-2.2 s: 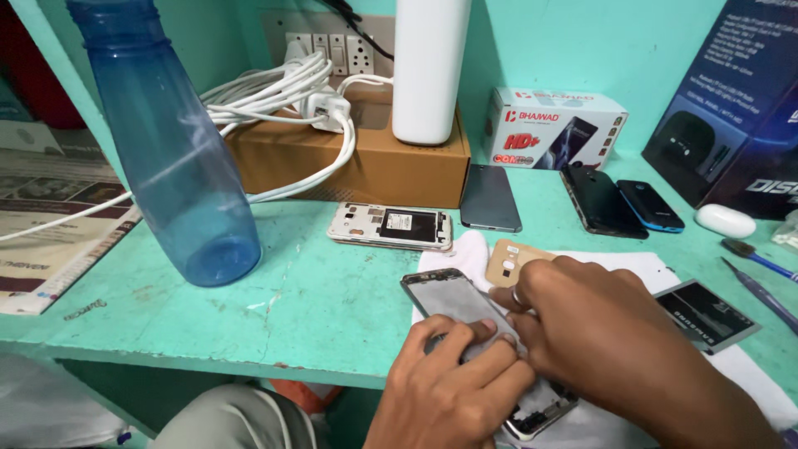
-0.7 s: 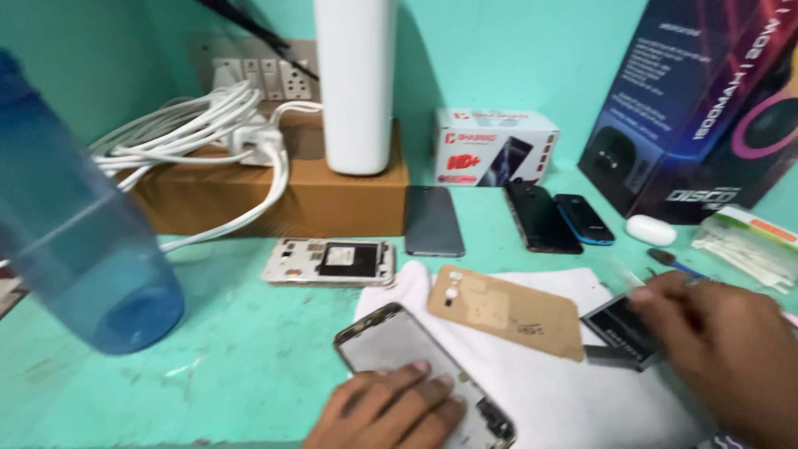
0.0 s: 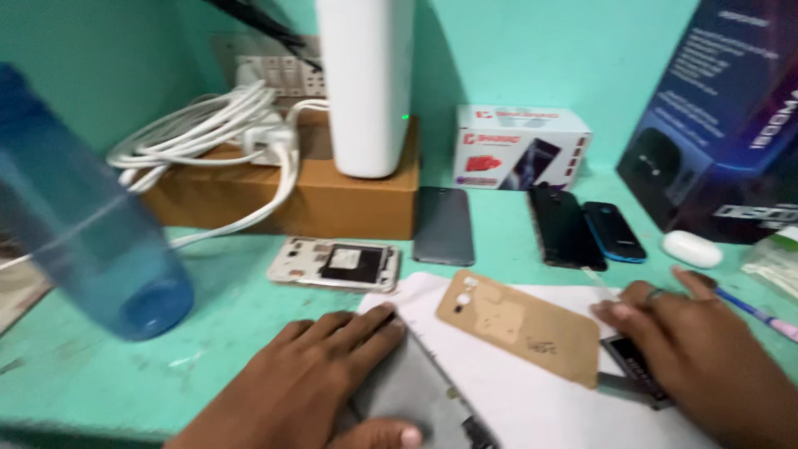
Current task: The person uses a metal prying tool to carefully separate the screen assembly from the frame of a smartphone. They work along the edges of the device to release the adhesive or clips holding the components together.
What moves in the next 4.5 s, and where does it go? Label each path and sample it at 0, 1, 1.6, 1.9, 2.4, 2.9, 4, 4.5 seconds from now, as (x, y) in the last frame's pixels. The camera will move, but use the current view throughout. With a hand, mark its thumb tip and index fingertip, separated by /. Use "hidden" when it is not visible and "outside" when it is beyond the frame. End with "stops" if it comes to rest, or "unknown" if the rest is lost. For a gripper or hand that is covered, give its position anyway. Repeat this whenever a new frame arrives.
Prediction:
phone screen frame: (411, 387) (461, 374) (490, 364) (496, 370) (504, 367) (499, 370) (516, 376) (520, 375)
thin metal prying tool: (601, 287) (558, 351) (534, 366) hidden hidden hidden (521, 317) (566, 336)
white cloth: (536, 393) (583, 350) stops
left hand: (408, 437)/(388, 323) (393, 330)/(391, 330) (459, 379)/(450, 371) (476, 351)/(468, 352) (477, 345)/(466, 344) (486, 366)/(472, 356) (479, 356)/(467, 340) (483, 352)/(478, 346)
right hand: (620, 304)/(599, 308) (569, 362)/(547, 326) (559, 380)/(535, 352) (560, 382)/(530, 353) (555, 370)/(529, 340) (529, 350)/(531, 356) (532, 322)/(543, 313) (578, 348)/(549, 323)

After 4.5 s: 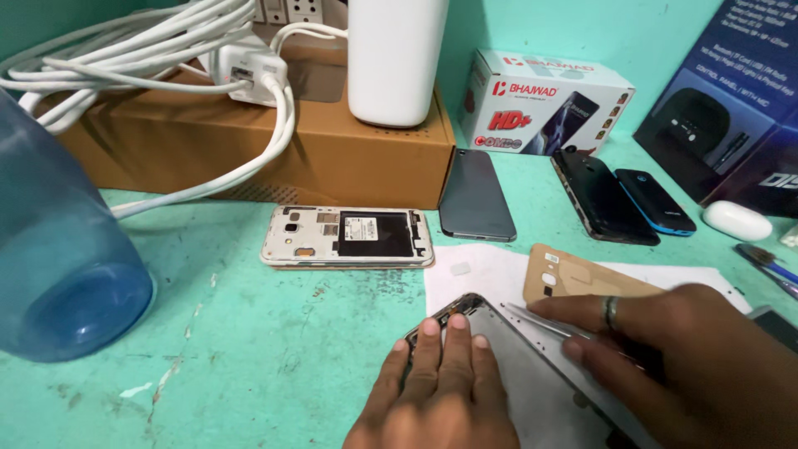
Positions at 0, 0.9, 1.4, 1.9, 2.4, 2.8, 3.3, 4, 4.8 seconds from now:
phone screen frame: (517, 387) (507, 385) (515, 391) (509, 384) (506, 382) (500, 368) (512, 378) stops
thin metal prying tool: (567, 334) hidden hidden (521, 315) hidden hidden hidden hidden (517, 329)
left hand: (473, 358)/(467, 350) (468, 356)/(457, 336) (485, 391)/(461, 335) (486, 395)/(459, 336) (500, 405)/(473, 348) (491, 362)/(467, 331) (490, 369)/(467, 335) (497, 363)/(470, 338) (515, 353)/(471, 344)
right hand: (581, 349)/(547, 318) (554, 380)/(519, 339) (560, 381)/(553, 387) (557, 372)/(535, 362) (549, 364)/(573, 377) (544, 356)/(570, 366) (548, 379)/(516, 348) (544, 362)/(570, 390) (546, 363)/(584, 392)

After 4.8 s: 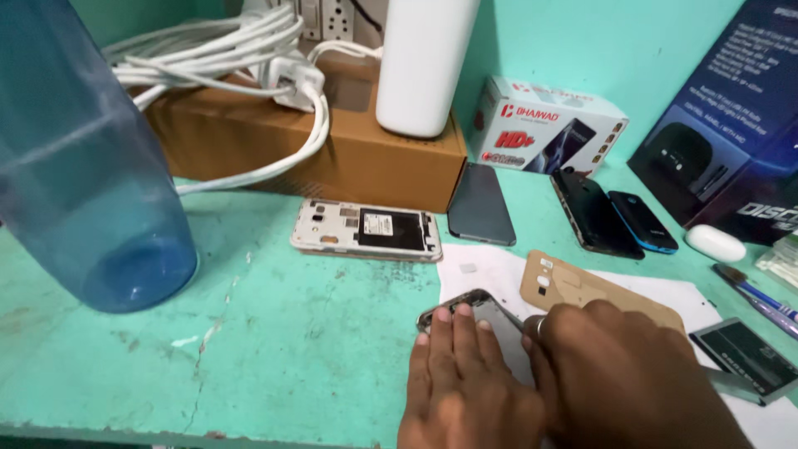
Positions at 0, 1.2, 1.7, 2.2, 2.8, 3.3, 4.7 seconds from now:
phone screen frame: (509, 362) (512, 370) (509, 371) (523, 381) (520, 396) (507, 394) (494, 393)
thin metal prying tool: (514, 321) (516, 319) (510, 316) (519, 310) (535, 301) (551, 313) (524, 308)
left hand: (512, 338)/(474, 330) (481, 351)/(468, 323) (487, 354)/(471, 321) (491, 388)/(474, 323) (487, 402)/(490, 332) (464, 415)/(483, 345) (446, 405)/(477, 347)
right hand: (538, 350)/(569, 376) (529, 335)/(557, 348) (537, 336)/(550, 343) (528, 326)/(518, 320) (538, 312)/(556, 350) (551, 328)/(537, 311) (574, 318)/(537, 303)

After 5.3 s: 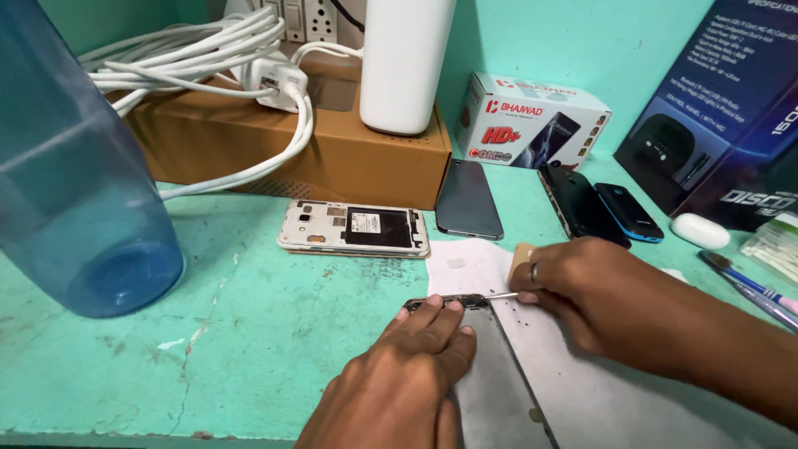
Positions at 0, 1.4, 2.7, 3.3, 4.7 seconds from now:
phone screen frame: (480, 380) (445, 385) (411, 335) (409, 344) (409, 360)
thin metal prying tool: (511, 296) (535, 315) (571, 323) (554, 324) (575, 337)
left hand: (433, 393)/(462, 338) (388, 410)/(418, 337) (423, 409)/(386, 264) (417, 431)/(410, 290) outside/(416, 300)
right hand: (520, 304)/(503, 294) (553, 335)/(552, 332) (557, 345)/(565, 326) (567, 341)/(563, 346) (570, 363)/(580, 348)

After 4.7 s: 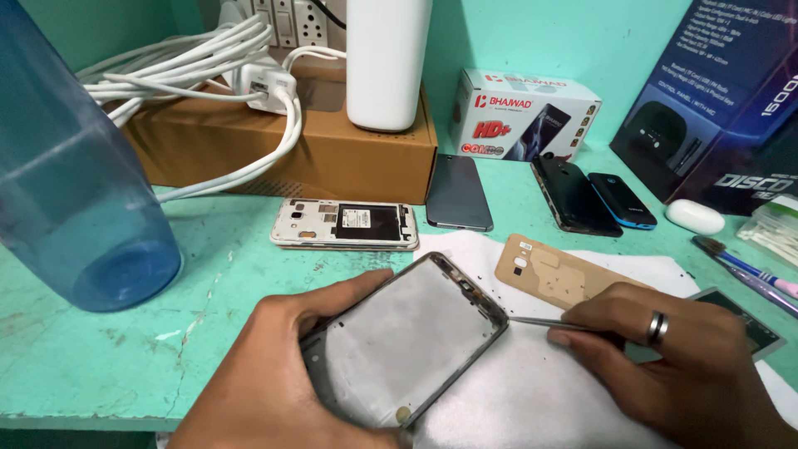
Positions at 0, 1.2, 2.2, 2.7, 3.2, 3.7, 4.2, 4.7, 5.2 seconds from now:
phone screen frame: (399, 347) (396, 347) (402, 351) (400, 348) (397, 350) (403, 361) (414, 373) (405, 355) (416, 356)
thin metal prying tool: (567, 326) (575, 337) (568, 337) (566, 331) (565, 331) (586, 342) (582, 353) (578, 316) (598, 286)
left hand: (397, 443)/(408, 290) (400, 445)/(407, 287) outside/(415, 289) (402, 445)/(406, 287) outside/(414, 293) outside/(415, 296) outside/(423, 300) (414, 444)/(413, 286) (450, 386)/(395, 240)
right hand: (562, 351)/(572, 336) (564, 358)/(570, 338) (573, 358)/(574, 347) (576, 358)/(573, 345) (568, 356)/(570, 341) (581, 360)/(579, 334) (594, 374)/(587, 355) (595, 330)/(586, 321) (632, 267)/(615, 269)

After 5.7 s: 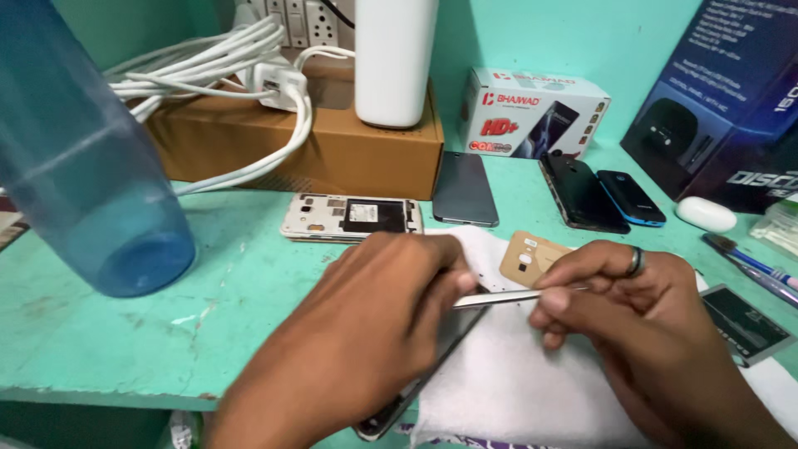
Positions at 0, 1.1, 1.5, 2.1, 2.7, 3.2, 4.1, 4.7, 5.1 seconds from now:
thin metal prying tool: (511, 297) (416, 287) (443, 301) (429, 288) (440, 297) (455, 295) (448, 297) (462, 300) hidden
left hand: (466, 281)/(459, 276) (412, 294)/(376, 299) (434, 309)/(399, 307) (419, 293)/(386, 292) (443, 301)/(403, 306) (455, 299)/(417, 304) (418, 296)/(397, 315) (406, 322)/(415, 295) (293, 267)/(337, 212)
right hand: (559, 296)/(541, 290) (538, 326)/(518, 263) (524, 329)/(515, 311) (553, 313)/(544, 304) (522, 321)/(516, 307) (539, 306)/(539, 290) (527, 302)/(535, 295) (527, 316)/(525, 302) (585, 250)/(573, 238)

